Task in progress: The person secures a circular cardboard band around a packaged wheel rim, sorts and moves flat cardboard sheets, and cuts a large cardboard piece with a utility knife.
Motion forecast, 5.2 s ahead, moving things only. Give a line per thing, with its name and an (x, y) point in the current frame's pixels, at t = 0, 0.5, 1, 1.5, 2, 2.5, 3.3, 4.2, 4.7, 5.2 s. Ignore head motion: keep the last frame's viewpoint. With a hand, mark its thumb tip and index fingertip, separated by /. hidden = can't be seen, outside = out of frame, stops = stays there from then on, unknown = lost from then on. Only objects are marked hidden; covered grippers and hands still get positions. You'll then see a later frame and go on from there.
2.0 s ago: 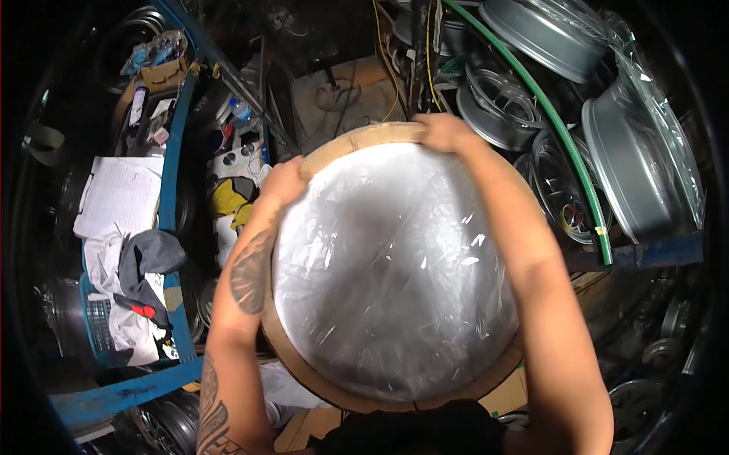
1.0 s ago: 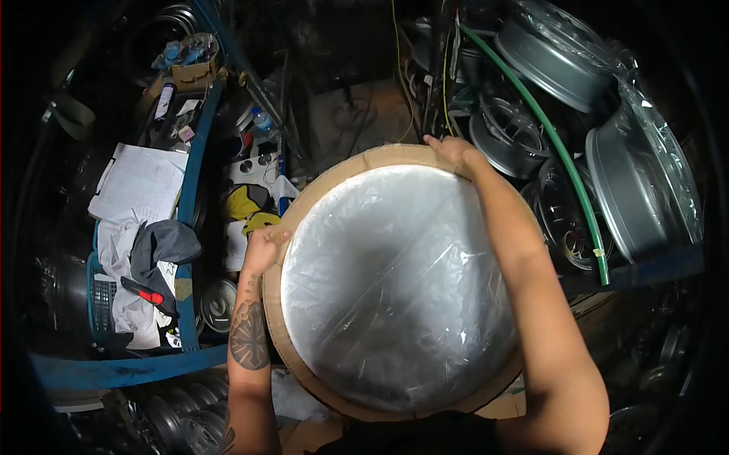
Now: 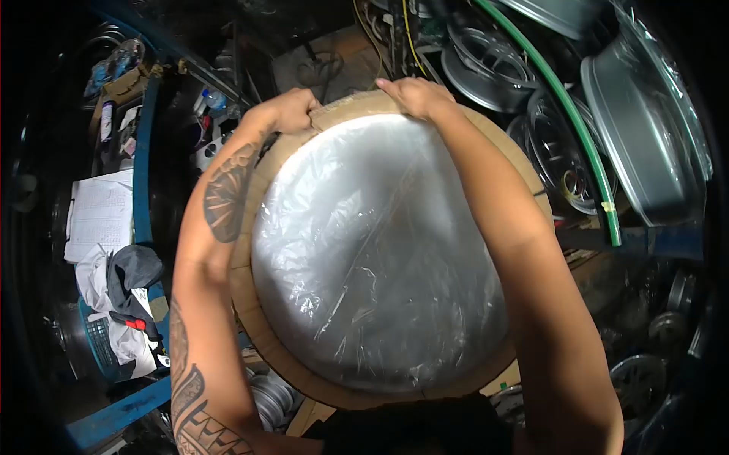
wrapped wheel rim with cardboard band: (390, 250) (376, 256) (382, 279) (330, 339) (335, 334) (337, 332) (340, 321) (310, 360) (314, 357) (317, 358)
left hand: (310, 127)/(324, 118) (256, 184)/(259, 172) (250, 306)/(262, 299) (391, 406)/(345, 386) (331, 333)/(340, 326) (344, 342)/(357, 332) (331, 312)/(335, 309) (298, 348)/(301, 350) stops
right hand: (381, 82)/(398, 94) (439, 111)/(438, 96) (541, 257)/(542, 233) (360, 360)/(352, 330) (424, 411)/(412, 404) (355, 423)/(350, 412) (312, 413)/(304, 399) (304, 403)/(278, 393) (300, 397)/(277, 383) (299, 397)/(278, 387)

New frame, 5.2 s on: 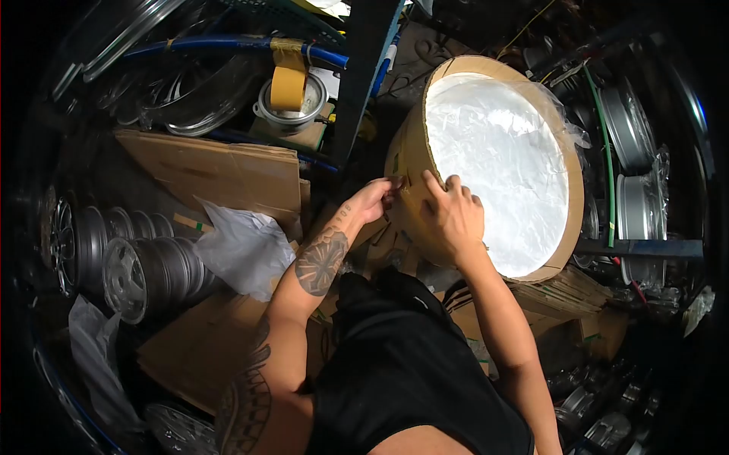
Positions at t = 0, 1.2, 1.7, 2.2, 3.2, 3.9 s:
left hand: (396, 178)/(404, 181) (398, 180)/(411, 179) (410, 182)/(418, 183) (404, 161)/(410, 179) (401, 189)/(397, 174) (390, 197)/(402, 196)
right hand: (430, 200)/(428, 172) (435, 193)/(440, 175) (428, 207)/(427, 183) (422, 184)/(431, 185) (425, 178)/(426, 175) (459, 233)/(462, 202)

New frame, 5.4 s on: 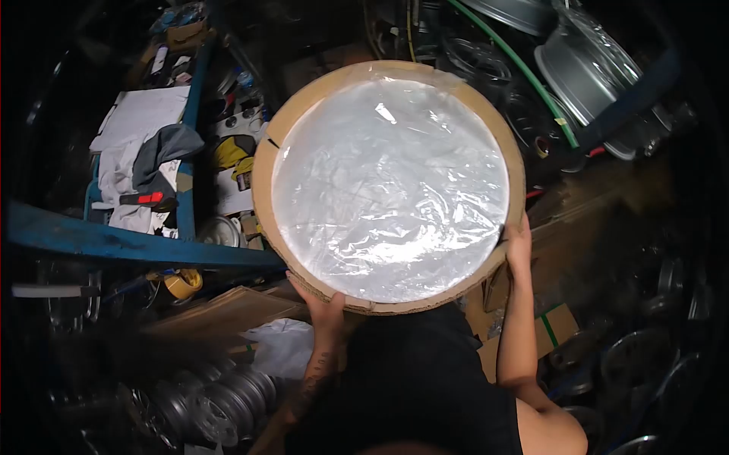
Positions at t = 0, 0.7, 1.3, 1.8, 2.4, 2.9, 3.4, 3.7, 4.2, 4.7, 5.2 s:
wrapped wheel rim with cardboard band: (390, 189) (388, 187) (389, 189) (392, 184) (389, 175) (387, 220) stops
stack of flat cardboard sheets: (271, 442) (271, 442) (271, 442) (271, 442) (271, 442) (271, 442) outside outside outside outside (350, 454)
left hand: (338, 295)/(292, 270) (264, 180)/(253, 166) (260, 214)/(262, 201) (340, 282)/(353, 278) (369, 298)/(372, 295) (400, 405)/(402, 402) (419, 450)/outside (416, 444)/(409, 449) (416, 441)/(411, 438) outside outside
right hand: (509, 223)/(516, 203) (514, 197)/(523, 172) (516, 206)/(523, 181) (513, 220)/(524, 195) (417, 74)/(405, 60) (390, 386)/(376, 401) (393, 405)/(372, 403) (413, 438)/(398, 435) (400, 429)/(385, 437) (399, 413)/(385, 413) (390, 420)/(361, 406)

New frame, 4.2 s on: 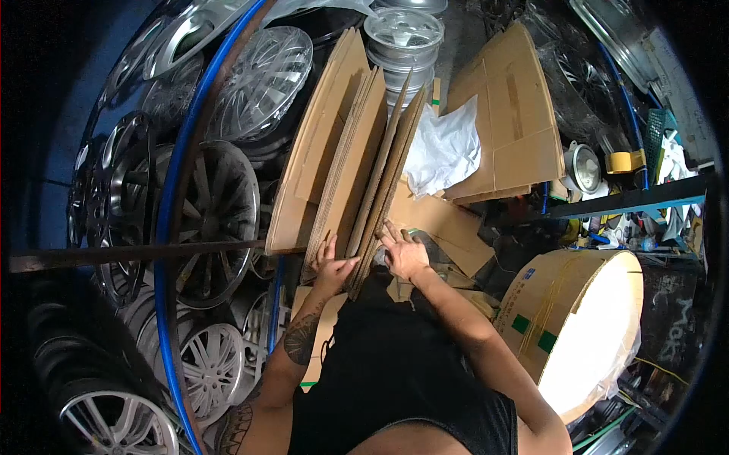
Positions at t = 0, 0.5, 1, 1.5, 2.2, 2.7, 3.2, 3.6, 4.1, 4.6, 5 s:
stack of flat cardboard sheets: (370, 176) (386, 194) (402, 197) (404, 194) (408, 194) (407, 196) (410, 195) (408, 194) (406, 189) stops
left hand: (353, 264)/(354, 256) (323, 247)/(301, 225) (322, 225)/(319, 220) (343, 185)/(343, 186) (376, 279)/(377, 259) (338, 221)/(326, 205) (385, 241)/(380, 233) (322, 211)/(306, 185) (341, 220)/(337, 216) (312, 210)/(304, 181) (304, 200)/(287, 183)
right hand: (389, 258)/(381, 233) (405, 262)/(406, 245) (399, 249)/(428, 225) (403, 252)/(427, 226) (404, 245)/(428, 225) (402, 248)/(427, 227) (399, 238)/(419, 220) (398, 237)/(412, 220) (399, 233)/(413, 221) (399, 250)/(427, 224) (398, 251)/(426, 224)

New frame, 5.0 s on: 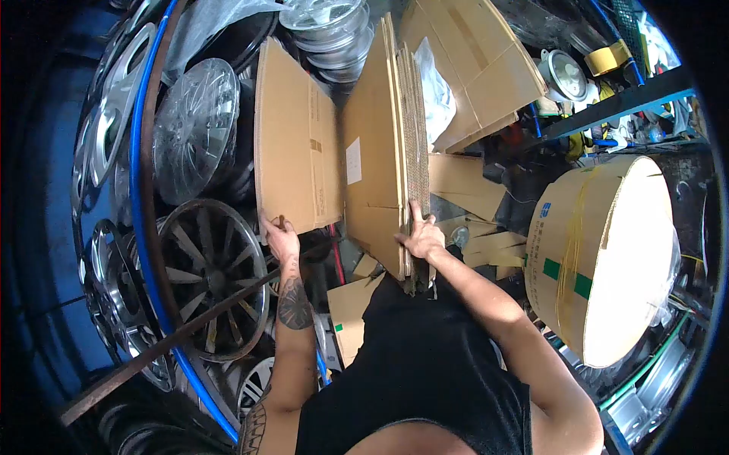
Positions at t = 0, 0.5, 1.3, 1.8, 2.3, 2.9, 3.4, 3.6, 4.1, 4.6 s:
stack of flat cardboard sheets: (391, 157) (396, 156) (373, 158) (366, 156) (380, 165) (342, 177) (328, 192) (321, 196) (333, 183) (321, 179)
large creased cardboard sheet: (296, 142) (305, 142) (273, 157) (273, 157) (273, 157) (273, 157) (273, 157) (305, 171) (313, 193) (177, 296)
left hand: (287, 222)/(264, 213) (281, 221)/(272, 213) (411, 194)/(389, 176) (399, 187)/(379, 169) (317, 188)/(313, 183) (263, 102)/(256, 91) (332, 266)/(322, 227) (322, 257)/(316, 233) (286, 229)/(277, 221) (171, 427)/(162, 410)
right hand: (397, 238)/(416, 198) (395, 236)/(413, 199) (406, 233)/(423, 196) (391, 235)/(406, 199) (389, 235)/(400, 200) (345, 253)/(354, 205) (345, 251)/(343, 207) (340, 252)/(341, 208) (340, 254)/(340, 212) (310, 253)/(301, 227)

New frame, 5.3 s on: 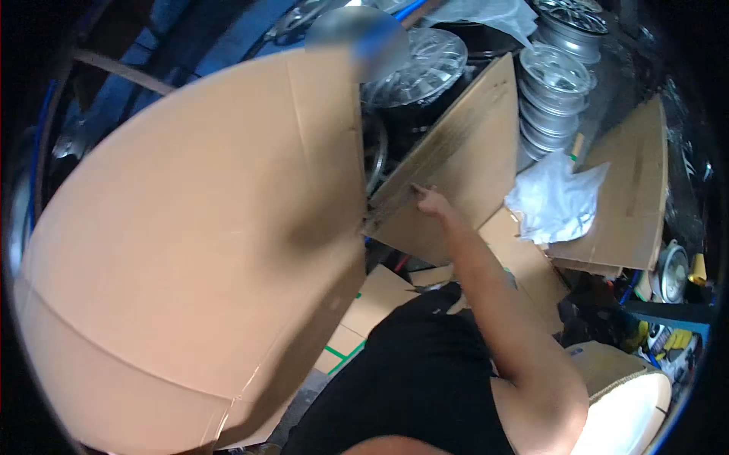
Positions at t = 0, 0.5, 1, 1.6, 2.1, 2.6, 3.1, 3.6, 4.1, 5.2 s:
stack of flat cardboard sheets: (450, 165) (475, 171) (475, 171) (475, 171) (475, 171) (475, 171) (475, 171) (434, 128) (475, 113) (462, 126)
large creased cardboard sheet: (199, 250) (211, 308) (268, 241) (375, 162) (418, 156) (467, 172) (466, 167) (481, 169) (505, 173) (504, 181)
left hand: (103, 337)/(100, 319) (86, 369)/(78, 348) (114, 209)/(119, 180) (250, 116)/(255, 98) (319, 175)/(319, 164) (373, 223)/(369, 212) (414, 206)/(406, 178) (429, 212)/(429, 204) (443, 179)/(431, 166) (425, 155)/(423, 153)
right hand: (418, 208)/(410, 186) (411, 228)/(403, 227) (449, 246)/(445, 244) (483, 292)/(481, 288) (500, 303)/(501, 298) (505, 342)/(507, 338) (493, 309)/(497, 306) (492, 251)/(495, 247) (484, 184)/(499, 154) (492, 187)/(502, 165)

